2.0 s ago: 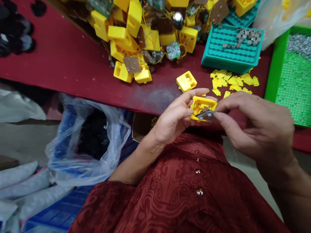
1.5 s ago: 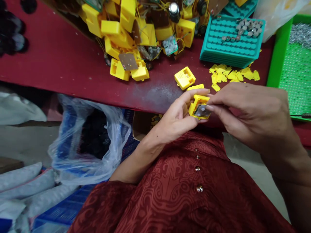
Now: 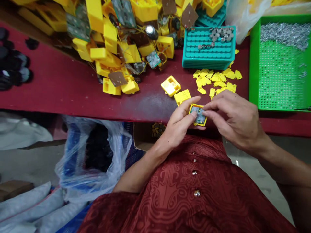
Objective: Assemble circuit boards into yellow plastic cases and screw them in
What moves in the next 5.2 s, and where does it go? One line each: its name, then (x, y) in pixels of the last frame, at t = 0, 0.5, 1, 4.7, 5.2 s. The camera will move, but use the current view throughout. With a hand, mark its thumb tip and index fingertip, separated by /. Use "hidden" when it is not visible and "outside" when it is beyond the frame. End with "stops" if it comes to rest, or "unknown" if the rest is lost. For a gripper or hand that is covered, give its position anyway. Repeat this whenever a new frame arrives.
yellow plastic case: (198, 115) (195, 112) (217, 111) hidden (219, 103)
small circuit board: (198, 116) (195, 113) (217, 113) hidden (213, 102)
left hand: (202, 110)/(201, 98) (199, 109)/(198, 97) (228, 110)/(218, 100) unknown
right hand: (205, 110)/(204, 112) (207, 123)/(208, 118) unknown

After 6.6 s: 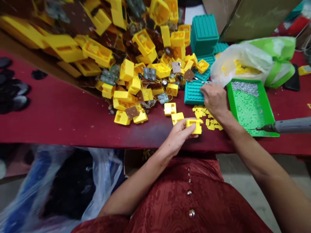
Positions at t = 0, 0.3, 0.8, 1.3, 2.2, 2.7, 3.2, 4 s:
pinch of button cell batteries: hidden (199, 111) (195, 125) (201, 117) (198, 122) hidden hidden (191, 119)
left hand: (198, 124)/(197, 121) (197, 127)/(193, 117) (194, 130)/(192, 119) (199, 126)/(196, 116) (197, 126)/(195, 116) (206, 126)/(202, 117) (203, 126)/(202, 118) (193, 119)/(192, 114)
right hand: (203, 90)/(199, 92) (198, 108)/(196, 107) (196, 124)/(193, 124) (200, 116)/(198, 115) (197, 119)/(195, 121) (199, 116)/(197, 119) (205, 124)/(197, 123) (205, 139)/(203, 140)

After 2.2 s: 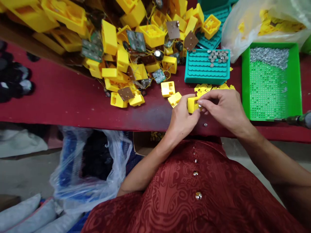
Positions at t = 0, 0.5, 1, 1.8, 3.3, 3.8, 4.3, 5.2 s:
yellow plastic case: (194, 105) (197, 104) (199, 107) (192, 104) (201, 101) (206, 101) (212, 110) (200, 113)
pinch of button cell batteries: (199, 105) hidden hidden (190, 100) hidden (205, 100) (210, 107) (198, 109)
left hand: (198, 109)/(196, 97) (208, 109)/(205, 98) (203, 108)/(203, 99) (192, 100)/(193, 94) (204, 109)/(201, 96) (215, 106)/(207, 94) (217, 114)/(212, 104) (208, 117)/(199, 103)
right hand: (198, 101)/(196, 103) (200, 97)/(197, 100) (206, 106)/(197, 105) (206, 123)/(205, 125) (204, 103)/(206, 105) (201, 107)/(203, 101) (222, 108)/(220, 108) (217, 108)/(213, 110)

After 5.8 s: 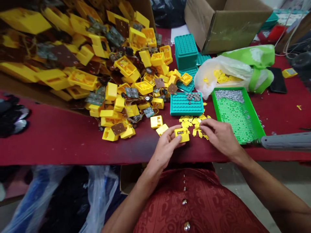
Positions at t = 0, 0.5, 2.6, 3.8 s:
yellow plastic case: (182, 135) (185, 133) (199, 140) (200, 137)
gray electric screwdriver: (287, 141) (287, 141) (292, 142) (296, 123)
yellow battery cover: (198, 126) (188, 130) (198, 138) (200, 135)
left hand: (185, 135)/(181, 127) (186, 136)/(184, 126) (204, 145)/(198, 133) (206, 139)/(199, 130)
right hand: (200, 126)/(197, 128) (189, 131)/(187, 132) (307, 142)/(295, 119) (293, 121)/(274, 114)

